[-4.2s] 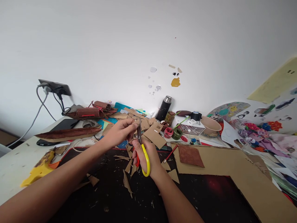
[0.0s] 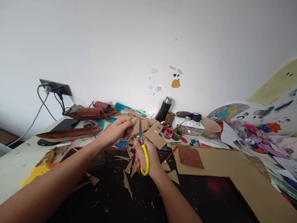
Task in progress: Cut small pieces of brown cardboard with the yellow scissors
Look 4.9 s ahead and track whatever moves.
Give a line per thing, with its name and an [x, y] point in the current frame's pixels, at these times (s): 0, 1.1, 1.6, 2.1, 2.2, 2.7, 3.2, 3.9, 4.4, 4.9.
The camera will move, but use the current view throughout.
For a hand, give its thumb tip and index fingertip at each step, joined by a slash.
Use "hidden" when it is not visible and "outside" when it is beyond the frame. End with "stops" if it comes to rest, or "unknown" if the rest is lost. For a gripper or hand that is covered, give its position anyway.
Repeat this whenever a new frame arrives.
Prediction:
scissors with yellow and red handles: hidden [154, 141] [155, 140] [154, 141] [154, 141] [146, 144] [153, 140] [151, 141] [145, 144] [143, 146]
small brown cardboard piece: [135, 120] [144, 134] [144, 134] [145, 133] [144, 132] [138, 121] [143, 130] [143, 130] [136, 120] [135, 118]
left hand: [137, 121]/[130, 129] [146, 136]/[138, 140] [146, 136]/[137, 141] [148, 136]/[140, 141] [147, 132]/[140, 139] [141, 121]/[136, 128] [145, 130]/[138, 136] [143, 128]/[137, 134] [141, 121]/[134, 127] [138, 118]/[132, 124]

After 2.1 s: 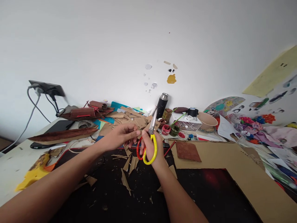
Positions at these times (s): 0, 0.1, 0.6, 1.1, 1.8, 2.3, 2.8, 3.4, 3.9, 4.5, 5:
scissors with yellow and red handles: [150, 138] [151, 139] [143, 141] [150, 137] [147, 138] [142, 142] [140, 144] [139, 144] [148, 138] [147, 140] [140, 143]
small brown cardboard piece: [141, 131] [140, 130] [133, 119] [139, 128] [139, 127] [131, 118] [130, 116] [130, 117] [139, 129] [137, 124] [132, 116]
left hand: [144, 133]/[137, 139] [142, 130]/[136, 137] [136, 119]/[131, 126] [141, 127]/[134, 134] [139, 126]/[134, 132] [136, 119]/[129, 125] [133, 116]/[128, 122] [134, 117]/[128, 122] [142, 131]/[136, 136] [139, 123]/[132, 132] [135, 116]/[128, 123]
right hand: [142, 129]/[142, 135] [141, 130]/[142, 135] [136, 132]/[132, 137] [141, 128]/[140, 134] [140, 129]/[138, 136] [136, 133]/[130, 137] [132, 137]/[128, 139] [131, 137]/[127, 140] [140, 129]/[139, 134] [140, 130]/[135, 134] [135, 139]/[128, 136]

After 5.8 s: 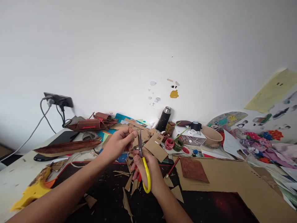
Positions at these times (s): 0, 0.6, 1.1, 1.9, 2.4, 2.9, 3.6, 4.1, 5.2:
left hand: [140, 131]/[132, 138] [141, 134]/[134, 141] [141, 134]/[136, 142] [144, 136]/[136, 142] [143, 138]/[137, 142] [143, 138]/[136, 143] [143, 137]/[135, 139] [140, 135]/[134, 138] [142, 137]/[135, 140]

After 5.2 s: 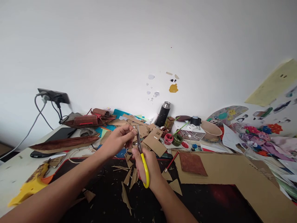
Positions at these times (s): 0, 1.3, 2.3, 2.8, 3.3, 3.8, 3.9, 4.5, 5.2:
left hand: [140, 132]/[133, 136] [136, 131]/[129, 138] stops
right hand: [131, 148]/[132, 157] [132, 150]/[133, 161] [124, 156]/[128, 159] [125, 159]/[127, 158] [126, 159]/[126, 155] [127, 158]/[126, 154] [127, 156]/[126, 154] [127, 157]/[126, 154] [127, 157]/[125, 152]

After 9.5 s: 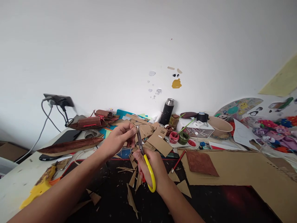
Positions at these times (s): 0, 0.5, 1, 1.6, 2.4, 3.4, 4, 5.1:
scissors with yellow and red handles: [144, 158] hidden hidden [144, 158] [156, 148] [154, 148] [149, 151] [145, 156]
small brown cardboard piece: [136, 128] [136, 128] [137, 128] [137, 129] [141, 132] [145, 141] [139, 130] [137, 129]
left hand: [140, 129]/[134, 135] [140, 128]/[134, 134] [140, 128]/[135, 135] [141, 129]/[136, 135] [144, 133]/[137, 140] [148, 141]/[143, 142] [141, 131]/[137, 132] [140, 132]/[134, 134]

